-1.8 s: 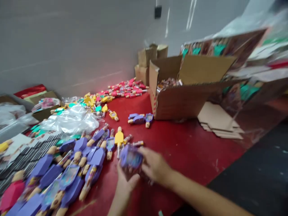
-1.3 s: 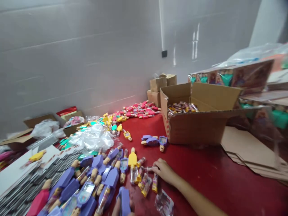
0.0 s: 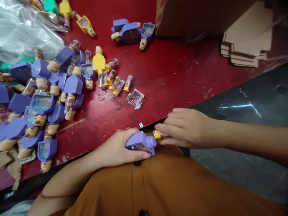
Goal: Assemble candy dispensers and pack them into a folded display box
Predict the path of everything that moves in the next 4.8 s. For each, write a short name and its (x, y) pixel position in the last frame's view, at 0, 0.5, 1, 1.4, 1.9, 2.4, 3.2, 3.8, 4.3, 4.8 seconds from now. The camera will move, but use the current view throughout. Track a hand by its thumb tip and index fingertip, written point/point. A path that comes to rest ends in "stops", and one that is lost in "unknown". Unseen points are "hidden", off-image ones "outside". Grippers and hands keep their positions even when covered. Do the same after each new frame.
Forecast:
purple candy dispenser: (140, 143) (143, 158) (145, 153) (142, 149) (140, 159) (134, 143) (52, 70) stops
purple candy dispenser: (147, 31) (147, 31) (147, 31) (147, 31) (147, 31) (147, 31) (143, 74) (117, 135) (139, 141) (143, 157)
yellow-capped candy tube: (160, 134) (160, 152) (159, 149) (157, 146) (156, 159) (148, 141) (47, 50) stops
yellow-capped candy tube: (128, 83) (128, 83) (128, 83) (128, 83) (128, 83) (128, 83) (128, 83) (132, 90) (156, 138) (159, 155)
left hand: (149, 154)/(143, 145) (147, 162)/(142, 156) (148, 159)/(142, 150) (144, 156)/(138, 147) (146, 168)/(140, 161) (135, 153)/(131, 145) (114, 113)/(124, 104) (117, 141)/(122, 128) (146, 153)/(143, 145) (148, 166)/(143, 157)
right hand: (160, 143)/(159, 130) (154, 157)/(162, 157) (159, 154)/(167, 150) (153, 153)/(159, 148) (152, 162)/(157, 159) (143, 151)/(148, 145) (140, 92)/(138, 91) (134, 94)/(134, 89) (159, 143)/(156, 133) (153, 161)/(162, 159)

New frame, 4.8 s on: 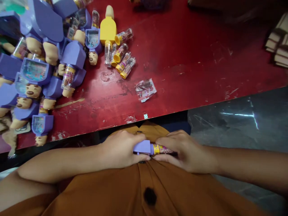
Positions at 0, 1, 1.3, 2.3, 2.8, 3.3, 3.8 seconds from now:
purple candy dispenser: (142, 148) (23, 46) (23, 25) stops
purple candy dispenser: (153, 4) outside (135, 69) (136, 128) (141, 140) (135, 126) (70, 59)
yellow-capped candy tube: (162, 149) (24, 16) (23, 0) (23, 0) (23, 0) (23, 0) hidden
yellow-capped candy tube: (128, 68) (128, 68) (133, 79) (152, 125) (152, 141) (145, 123) (71, 20)
left hand: (147, 157)/(143, 148) (17, 37)/outside (113, 97)/(105, 76) (140, 141)/(137, 129) (145, 149)/(138, 139) (134, 131)/(128, 124) (58, 51)/(51, 56)
right hand: (154, 154)/(163, 153) outside (138, 59)/(134, 52) (157, 121)/(151, 117) (150, 144)/(157, 139) (143, 128)/(148, 125) outside

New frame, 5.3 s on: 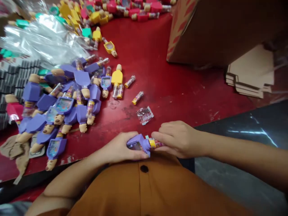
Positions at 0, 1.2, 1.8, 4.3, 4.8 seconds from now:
purple candy dispenser: (138, 145) (148, 174) (117, 120) (126, 46) (126, 46)
yellow-capped candy tube: (156, 143) (163, 175) (133, 115) (116, 55) (116, 55)
open cardboard box of candy tubes: (216, 31) (216, 31) (216, 31) hidden outside
left hand: (146, 158)/(139, 149) (149, 184)/(143, 171) (120, 125)/(110, 123) (148, 98)/(148, 95) (133, 92)/(135, 89)
right hand: (156, 149)/(155, 140) (157, 178)/(165, 175) (143, 114)/(141, 111) unknown

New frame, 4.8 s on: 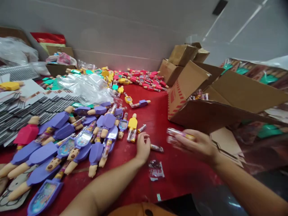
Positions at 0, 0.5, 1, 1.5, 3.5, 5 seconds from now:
yellow-capped candy tube: (156, 148) (156, 148) (154, 157) (157, 157) hidden hidden
yellow-capped candy tube: (142, 128) (142, 128) (148, 133) hidden hidden hidden
handful of candy tubes: hidden (167, 145) (159, 151) (161, 153) hidden hidden
crumpled clear plastic wrapper: (156, 170) (156, 170) (156, 170) (156, 170) (156, 170) (165, 151)
open cardboard box of candy tubes: (209, 102) (209, 102) (209, 102) (209, 102) (242, 103) (196, 133)
left hand: (147, 139)/(149, 138) (148, 140)/(150, 138) (150, 136)/(151, 135) (137, 137)/(138, 134) (255, 91)/(247, 89) (165, 151)/(161, 154)

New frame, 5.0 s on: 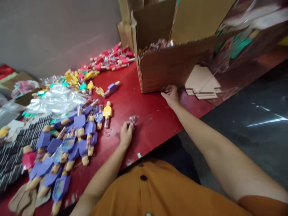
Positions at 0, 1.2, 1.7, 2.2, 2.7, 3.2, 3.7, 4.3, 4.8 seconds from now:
crumpled clear plastic wrapper: (133, 121) (133, 123) (135, 123) (137, 123) (138, 124) (138, 124) stops
left hand: (132, 122)/(132, 125) (132, 126)/(132, 126) (134, 127)/(134, 128) (135, 128)/(136, 128) (136, 128)/(137, 129) (136, 128)/(136, 129) (137, 129)/(137, 129) stops
right hand: (161, 93)/(166, 86) (139, 153)/(136, 156) (140, 158)/(139, 157) (139, 154)/(134, 152) (138, 154)/(135, 155) (138, 153)/(136, 153) (139, 155)/(138, 156) (138, 154)/(135, 154) (149, 161)/(149, 161)

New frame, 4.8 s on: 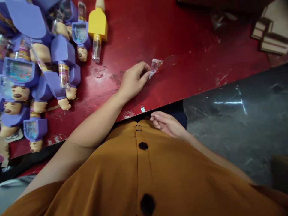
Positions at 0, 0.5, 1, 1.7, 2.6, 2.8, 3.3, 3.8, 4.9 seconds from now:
crumpled clear plastic wrapper: (155, 66) (155, 67) (156, 68) (164, 79) (164, 85) (163, 86) (162, 86) (165, 85) (229, 21)
left hand: (151, 73)/(150, 75) (152, 73)/(148, 74) (155, 73)/(150, 75) (159, 83)/(155, 85) (164, 86)/(155, 91) (162, 86)/(155, 92) (160, 87)/(154, 91) (164, 87)/(156, 92) (167, 77)/(163, 83)
right hand: (154, 117)/(152, 117) (144, 113)/(142, 117) (144, 115)/(142, 120) (167, 95)/(161, 103) (233, 80)/(230, 82) (230, 80)/(217, 85) (236, 77)/(224, 82) outside (221, 27)/(236, 7)

